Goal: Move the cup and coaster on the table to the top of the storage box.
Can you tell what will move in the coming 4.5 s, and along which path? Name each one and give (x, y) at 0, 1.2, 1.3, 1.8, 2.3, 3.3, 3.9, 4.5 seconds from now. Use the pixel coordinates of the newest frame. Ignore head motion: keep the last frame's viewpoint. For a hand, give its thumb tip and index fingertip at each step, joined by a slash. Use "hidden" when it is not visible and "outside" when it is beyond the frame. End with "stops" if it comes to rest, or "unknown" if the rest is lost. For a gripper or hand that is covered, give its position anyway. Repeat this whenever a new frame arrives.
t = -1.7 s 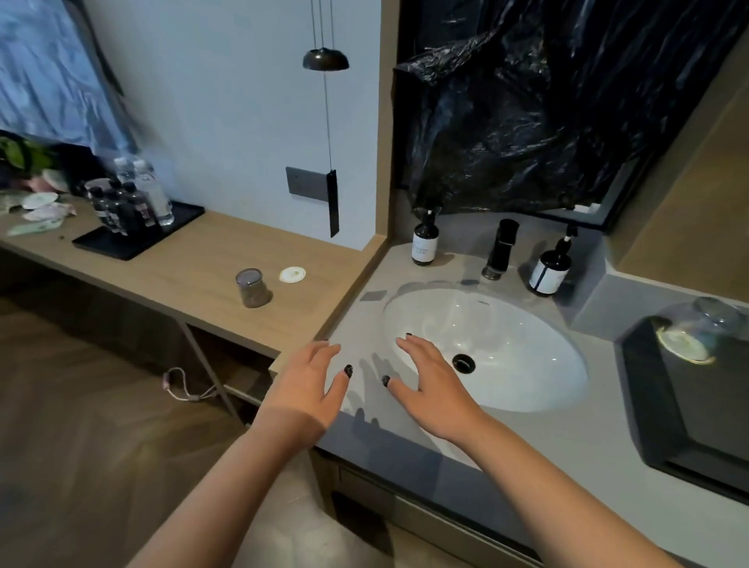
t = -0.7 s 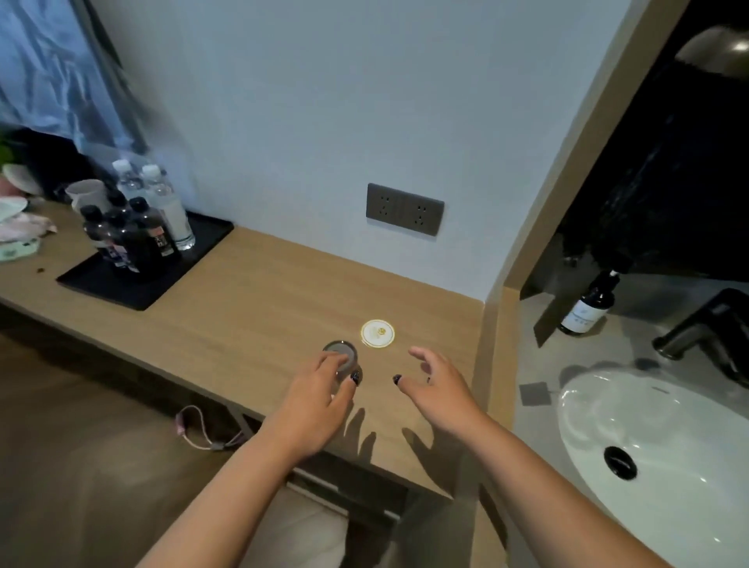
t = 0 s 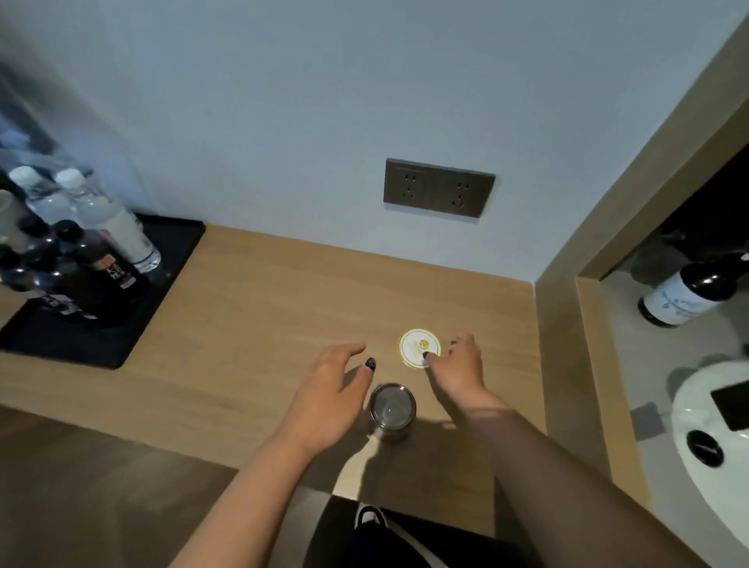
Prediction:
smoky gray glass cup: (392, 411) (392, 411) (392, 411) (392, 411) (388, 405) (407, 303) outside hidden
white paper coaster with gold rim: (419, 348) (397, 300) (385, 278) (356, 243) (337, 261) (372, 243) outside hidden
left hand: (366, 363)/(366, 338) (333, 302)/(342, 284) (343, 275)/(350, 259) (343, 243)/(350, 237) (324, 264)/(332, 256) (378, 387)/(401, 282) unknown
right hand: (423, 358)/(451, 343) (413, 298)/(404, 282) (401, 270)/(396, 246) (397, 282)/(425, 252) (359, 410)/(397, 371) (321, 279)/(417, 236) outside unknown

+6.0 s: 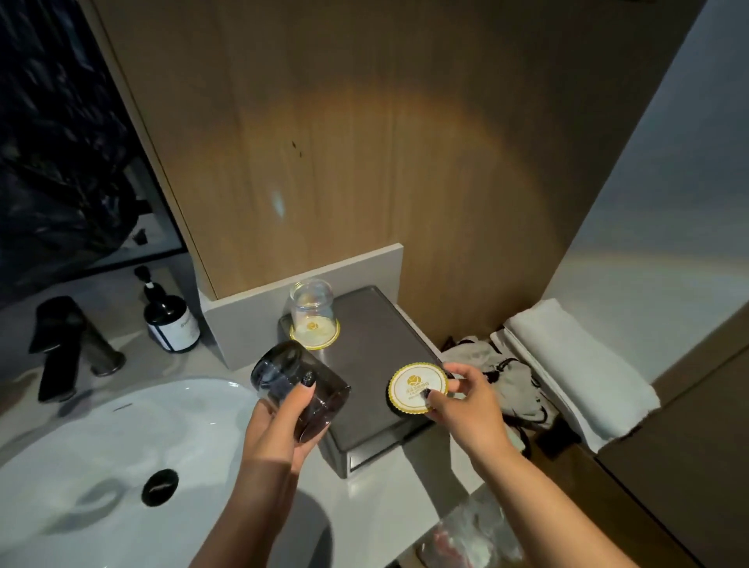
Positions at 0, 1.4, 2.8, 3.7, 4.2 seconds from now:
smoky gray glass cup: (300, 386) (294, 340) (273, 353) (318, 324) (390, 302)
white paper coaster with gold rim: (418, 388) (369, 301) (363, 305) stops
left hand: (310, 389)/(308, 382) (322, 329)/(295, 332) (294, 343)/(277, 344) (353, 335)/(318, 312) (422, 322)/(372, 281)
right hand: (429, 394)/(440, 369) (368, 342)/(362, 322) (337, 376)/(337, 345) (376, 301)/(373, 281) (392, 290)/(382, 263)

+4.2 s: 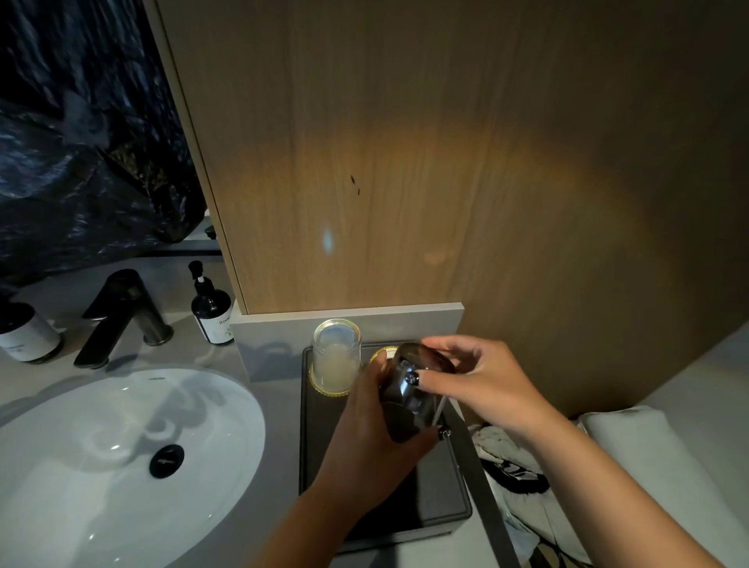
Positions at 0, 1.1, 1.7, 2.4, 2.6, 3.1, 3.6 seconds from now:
smoky gray glass cup: (414, 389) (398, 348) stops
left hand: (441, 436)/(399, 357) (421, 448)/(385, 399) (423, 447)/(385, 401) (327, 438)/(299, 398) (326, 434)/(311, 401) (329, 429)/(313, 392) (320, 451)/(311, 414)
right hand: (416, 381)/(417, 340) (385, 341)/(407, 307) (383, 348)/(409, 314) (425, 396)/(441, 373) (417, 405)/(413, 389) (420, 405)/(415, 388) (412, 449)/(437, 412)

